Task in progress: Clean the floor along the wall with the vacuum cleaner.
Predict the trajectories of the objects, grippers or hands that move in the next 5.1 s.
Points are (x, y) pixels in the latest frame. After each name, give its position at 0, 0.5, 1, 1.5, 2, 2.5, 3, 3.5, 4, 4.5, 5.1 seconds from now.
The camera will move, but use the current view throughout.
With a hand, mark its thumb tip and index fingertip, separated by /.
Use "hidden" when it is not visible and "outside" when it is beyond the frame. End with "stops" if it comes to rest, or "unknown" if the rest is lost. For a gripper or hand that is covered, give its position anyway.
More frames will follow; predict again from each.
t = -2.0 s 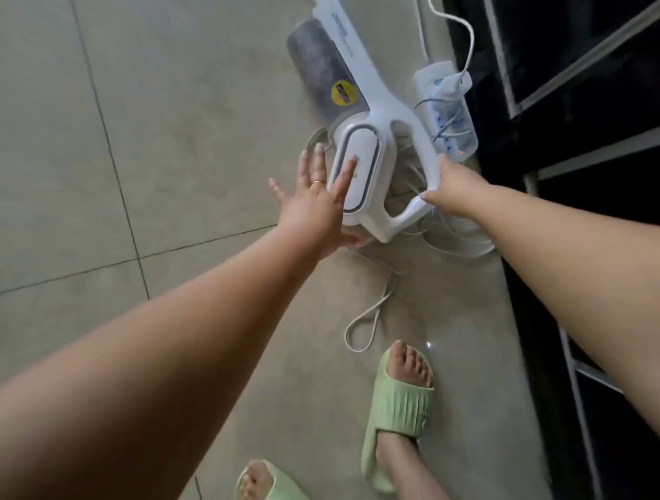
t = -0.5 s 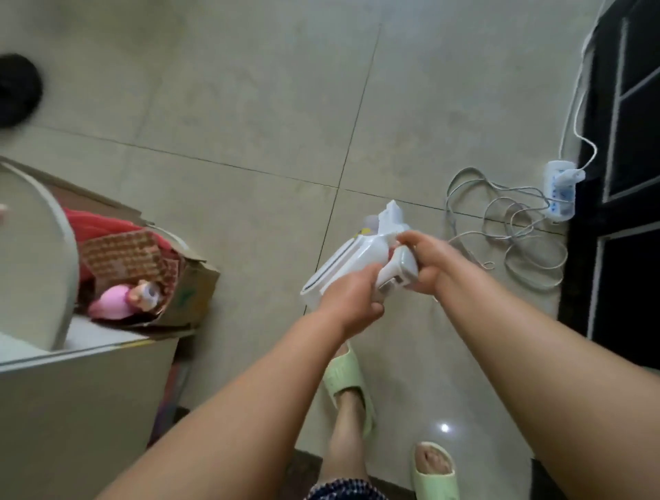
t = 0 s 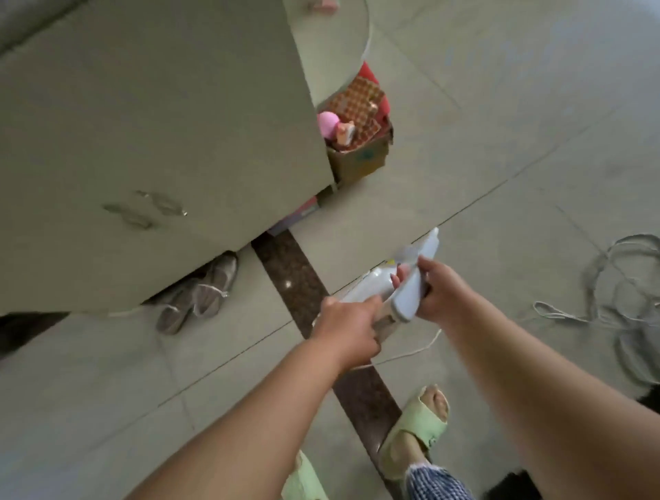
white and grey corded handheld vacuum cleaner: (390, 280) (125, 488) outside outside outside outside outside outside outside outside outside
left hand: (378, 326)/(383, 304) outside outside outside outside outside outside outside outside outside outside
right hand: (414, 257)/(399, 268) (130, 454)/(140, 459) outside outside outside outside outside outside outside outside outside

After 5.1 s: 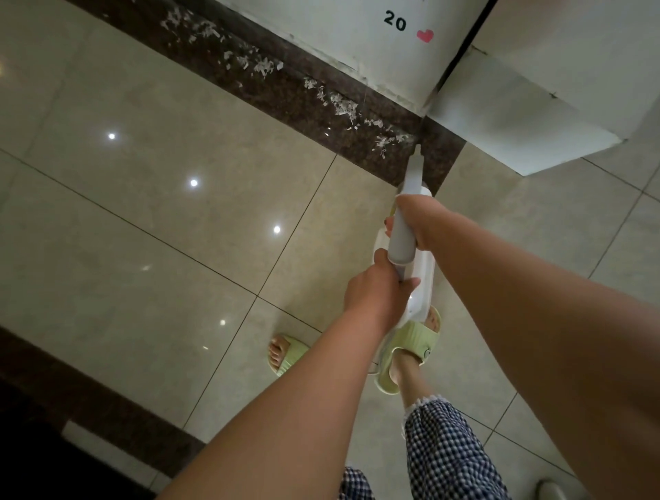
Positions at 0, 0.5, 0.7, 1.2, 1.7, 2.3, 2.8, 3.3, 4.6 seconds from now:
white and grey corded handheld vacuum cleaner: (405, 227) (391, 218) (388, 219) (374, 213) (348, 223) (359, 194) (354, 203) (331, 218) (338, 183)
left hand: (414, 273)/(389, 263) (393, 258)/(367, 240) (391, 260)/(364, 246) (367, 265)/(347, 241) (330, 274)/(319, 246) (343, 239)/(332, 216) (338, 247)/(326, 225) (315, 271)/(306, 250) (339, 235)/(316, 212)
right hand: (391, 203)/(397, 214) (381, 192)/(381, 204) (378, 193)/(380, 204) (367, 186)/(366, 199) (348, 195)/(350, 205) (356, 167)/(354, 177) (353, 175)/(353, 185) (332, 188)/(331, 201) (339, 154)/(340, 168)

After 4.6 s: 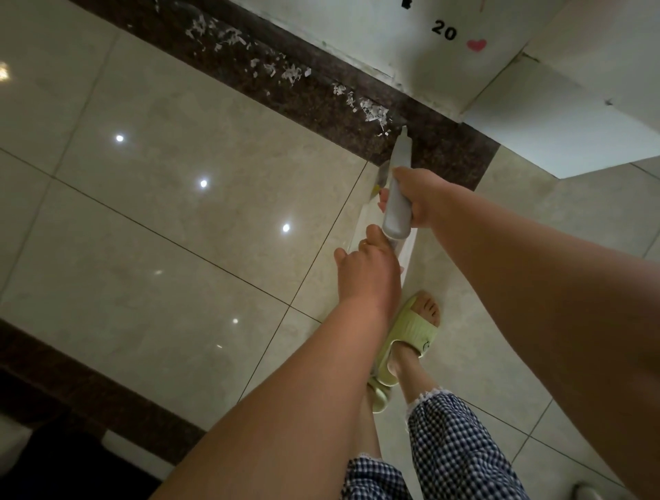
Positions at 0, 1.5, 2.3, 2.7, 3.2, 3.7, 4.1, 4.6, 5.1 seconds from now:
white and grey corded handheld vacuum cleaner: (393, 203) (373, 184) (371, 176) (376, 166) (346, 157) (291, 138) (275, 137) (272, 130) (268, 127)
left hand: (397, 257)/(373, 234) (377, 238)/(352, 215) (376, 232)/(349, 210) (383, 223)/(355, 200) (350, 216)/(331, 193) (280, 197)/(265, 166) (267, 193)/(255, 166) (264, 187)/(250, 157) (261, 186)/(245, 153)
right hand: (392, 172)/(391, 185) (365, 151)/(367, 168) (365, 145)/(368, 159) (369, 134)/(369, 151) (349, 131)/(346, 141) (300, 110)/(297, 125) (288, 111)/(279, 123) (283, 103)/(277, 117) (275, 100)/(273, 112)

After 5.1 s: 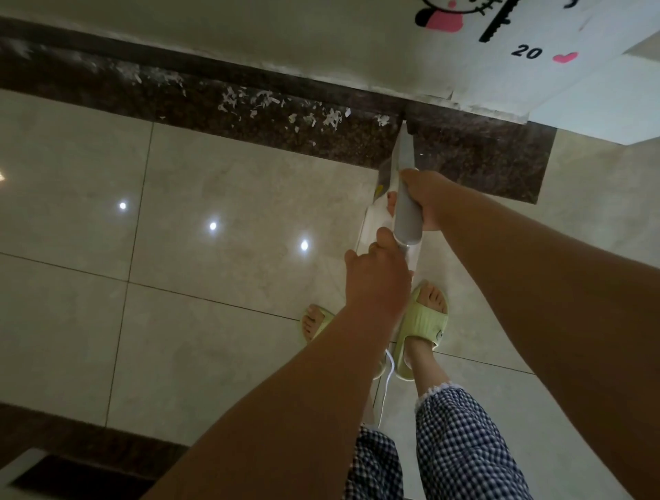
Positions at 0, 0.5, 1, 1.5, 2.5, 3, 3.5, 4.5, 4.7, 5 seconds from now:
white and grey corded handheld vacuum cleaner: (399, 203) (388, 196) (382, 198) (367, 194) (332, 181) (292, 188) (290, 173) (251, 210) (247, 215) (258, 188)
left hand: (411, 263)/(385, 235) (400, 254)/(372, 230) (396, 256)/(369, 233) (380, 253)/(356, 231) (345, 237)/(322, 218) (304, 248)/(284, 228) (303, 232)/(281, 213) (252, 273)/(233, 246) (247, 275)/(230, 250) (267, 245)/(246, 220)
right hand: (395, 174)/(395, 186) (381, 166)/(381, 179) (374, 169)/(375, 179) (361, 164)/(361, 174) (325, 152)/(324, 164) (292, 160)/(290, 172) (291, 145)/(291, 158) (253, 178)/(260, 195) (250, 184)/(251, 200) (264, 159)/(259, 171)

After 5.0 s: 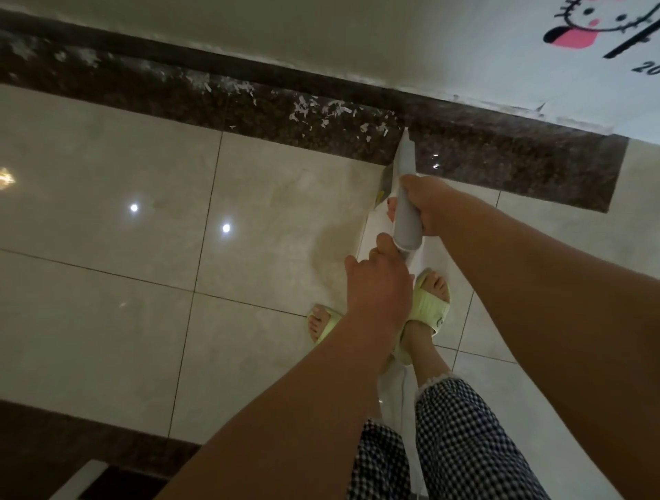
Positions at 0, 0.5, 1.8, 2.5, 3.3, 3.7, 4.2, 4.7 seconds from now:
white and grey corded handheld vacuum cleaner: (398, 208) (412, 187) (386, 186) (376, 210) (364, 206) (378, 175) (377, 179) (341, 179)
left hand: (411, 266)/(386, 241) (428, 244)/(402, 221) (406, 244)/(378, 221) (394, 269)/(367, 249) (382, 264)/(354, 243) (398, 234)/(370, 212) (400, 236)/(370, 214) (351, 238)/(329, 215)
right hand: (400, 179)/(398, 191) (409, 157)/(410, 171) (381, 156)/(383, 170) (370, 178)/(372, 196) (357, 176)/(359, 191) (371, 147)/(371, 164) (366, 152)/(370, 168) (338, 146)/(337, 164)

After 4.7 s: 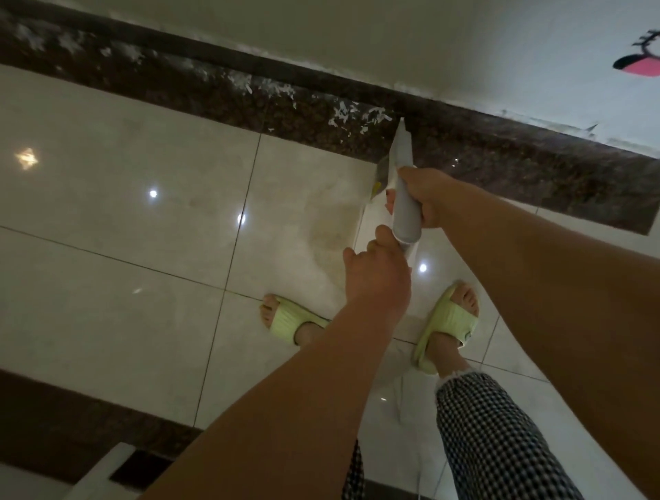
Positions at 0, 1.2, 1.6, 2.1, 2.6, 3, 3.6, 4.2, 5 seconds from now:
white and grey corded handheld vacuum cleaner: (398, 201) (367, 194) (361, 183) (353, 196) (337, 196) (315, 194) (315, 180) (307, 194) (313, 205)
left hand: (405, 260)/(384, 236) (374, 253)/(357, 229) (369, 241)/(350, 219) (360, 254)/(342, 232) (346, 255)/(325, 233) (323, 248)/(301, 226) (328, 239)/(306, 215) (318, 252)/(297, 231) (324, 262)/(303, 240)
right hand: (396, 167)/(393, 185) (365, 161)/(365, 179) (357, 151)/(358, 168) (351, 161)/(353, 178) (333, 164)/(334, 181) (315, 163)/(317, 177) (318, 151)/(314, 166) (308, 164)/(303, 180) (310, 173)/(313, 187)

